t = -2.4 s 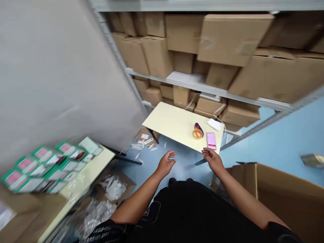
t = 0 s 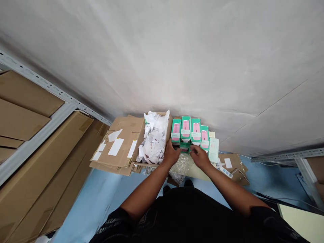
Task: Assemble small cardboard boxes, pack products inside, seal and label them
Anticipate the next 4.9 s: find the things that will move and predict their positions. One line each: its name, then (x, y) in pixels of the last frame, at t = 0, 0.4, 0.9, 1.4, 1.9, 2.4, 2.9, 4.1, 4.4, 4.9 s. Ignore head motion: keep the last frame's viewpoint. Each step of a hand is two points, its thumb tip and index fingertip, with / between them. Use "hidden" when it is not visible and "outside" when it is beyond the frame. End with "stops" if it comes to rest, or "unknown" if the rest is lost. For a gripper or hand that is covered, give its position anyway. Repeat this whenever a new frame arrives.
green and white product box: (176, 130) (177, 133) (178, 137) (177, 143) (178, 146) (182, 163) (218, 208) outside outside outside
left hand: (181, 149)/(174, 138) (179, 146)/(174, 139) (179, 149)/(175, 146) (179, 156)/(174, 148) (179, 164)/(173, 154) (175, 185)/(174, 169) (203, 234)/(205, 211) outside outside outside
right hand: (191, 152)/(190, 146) (180, 150)/(179, 141) (181, 148)/(180, 145) (181, 155)/(182, 148) (181, 166)/(184, 154) (177, 188)/(185, 176) (204, 239)/(218, 227) outside outside outside

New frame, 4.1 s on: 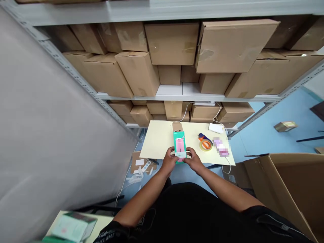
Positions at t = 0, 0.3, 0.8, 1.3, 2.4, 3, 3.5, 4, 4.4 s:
green and white product box: (180, 144) (180, 135) (181, 134) (181, 136) (181, 133) stops
left hand: (179, 158)/(176, 148) (175, 145)/(175, 136) (179, 140)/(178, 134) (180, 141)/(177, 135) (180, 134)/(179, 129) (177, 131)/(178, 129) (174, 135)/(175, 131) (177, 134)/(178, 132) (183, 136)/(181, 134)
right hand: (184, 159)/(185, 150) (180, 147)/(183, 139) (186, 142)/(185, 135) (185, 143)/(185, 136) (182, 135)/(184, 131) (183, 135)/(185, 132) (189, 134)/(188, 131) (191, 136)/(190, 134) (188, 136)/(186, 133)

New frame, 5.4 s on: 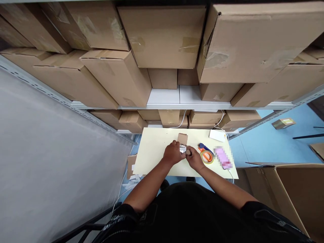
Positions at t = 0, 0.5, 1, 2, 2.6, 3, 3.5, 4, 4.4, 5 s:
green and white product box: (183, 146) (183, 142) (181, 152) (178, 157) stops
white bottle with strap: (183, 149) (181, 147) (180, 144) (186, 140) (184, 143) (184, 145) (184, 146) (184, 144) (185, 143) (182, 145)
left hand: (183, 154)/(180, 147) (182, 151)/(181, 142) (181, 148)/(179, 138) (180, 134)/(178, 129) (181, 147)/(177, 135) (181, 147)/(178, 138) (182, 150)/(177, 138) (178, 146)/(176, 139) (184, 150)/(179, 139) (182, 148)/(177, 140)
right hand: (188, 155)/(185, 149) (186, 153)/(185, 147) (186, 154)/(183, 147) (185, 145)/(187, 135) (189, 144)/(187, 135) (191, 142)/(189, 137) (189, 144)/(187, 136) (190, 142)/(188, 136) (192, 141)/(190, 134) (190, 142)/(186, 136)

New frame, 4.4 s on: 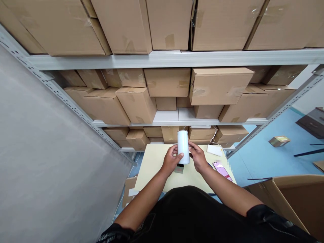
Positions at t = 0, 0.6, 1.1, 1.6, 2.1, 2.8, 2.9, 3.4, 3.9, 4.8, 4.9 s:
left hand: (183, 153)/(179, 146) (181, 152)/(178, 147) (179, 150)/(176, 146) (178, 150)/(177, 146) (175, 148)/(175, 145) (175, 148)/(176, 144) (177, 148)/(176, 144) (174, 145)/(175, 144) (176, 147)/(174, 143) stops
right hand: (189, 146)/(188, 142) (187, 147)/(185, 144) (185, 147)/(183, 145) (182, 149)/(183, 143) (182, 148)/(182, 143) (183, 145)/(181, 145) (182, 146)/(181, 146) (183, 145)/(180, 145) (184, 144)/(182, 143) stops

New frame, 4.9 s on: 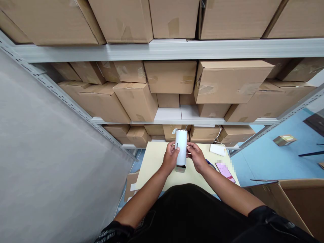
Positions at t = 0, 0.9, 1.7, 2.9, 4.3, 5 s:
green and white product box: (180, 169) (180, 169) (180, 169) (180, 169) (183, 161) (184, 160)
white bottle with strap: (181, 148) (181, 147) (182, 148) (182, 152) (182, 161) (183, 161)
left hand: (179, 148)/(177, 143) (180, 149)/(178, 146) (181, 150)/(180, 146) (180, 158)/(180, 151) (180, 165)/(179, 157) (182, 167)/(182, 161)
right hand: (187, 147)/(186, 145) (185, 147)/(184, 144) (188, 147)/(188, 144) (184, 157)/(184, 149) (189, 167)/(186, 156) (189, 165)/(185, 160)

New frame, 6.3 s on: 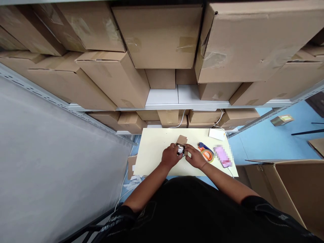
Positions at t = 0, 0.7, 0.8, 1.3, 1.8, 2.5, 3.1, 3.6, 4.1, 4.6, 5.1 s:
green and white product box: (181, 148) (182, 148) (182, 148) (181, 149) (181, 149) (181, 152) (182, 152) (182, 153) (181, 152) (177, 149) (152, 132)
left hand: (181, 154)/(179, 150) (181, 152)/(179, 145) (177, 152)/(175, 144) (177, 155)/(178, 149) (177, 153)/(176, 137) (178, 156)/(179, 155) (177, 155)/(181, 155) (177, 160)/(181, 156) (177, 164)/(176, 153) (173, 160)/(171, 149) (149, 142)/(148, 133)
right hand: (187, 156)/(183, 151) (189, 154)/(185, 148) (190, 154)/(186, 147) (187, 157)/(185, 151) (188, 158)/(182, 153) (188, 157)/(188, 155) (186, 156)/(184, 154) (186, 159)/(184, 157) (186, 163)/(184, 153) (181, 159)/(179, 149) (155, 142)/(155, 132)

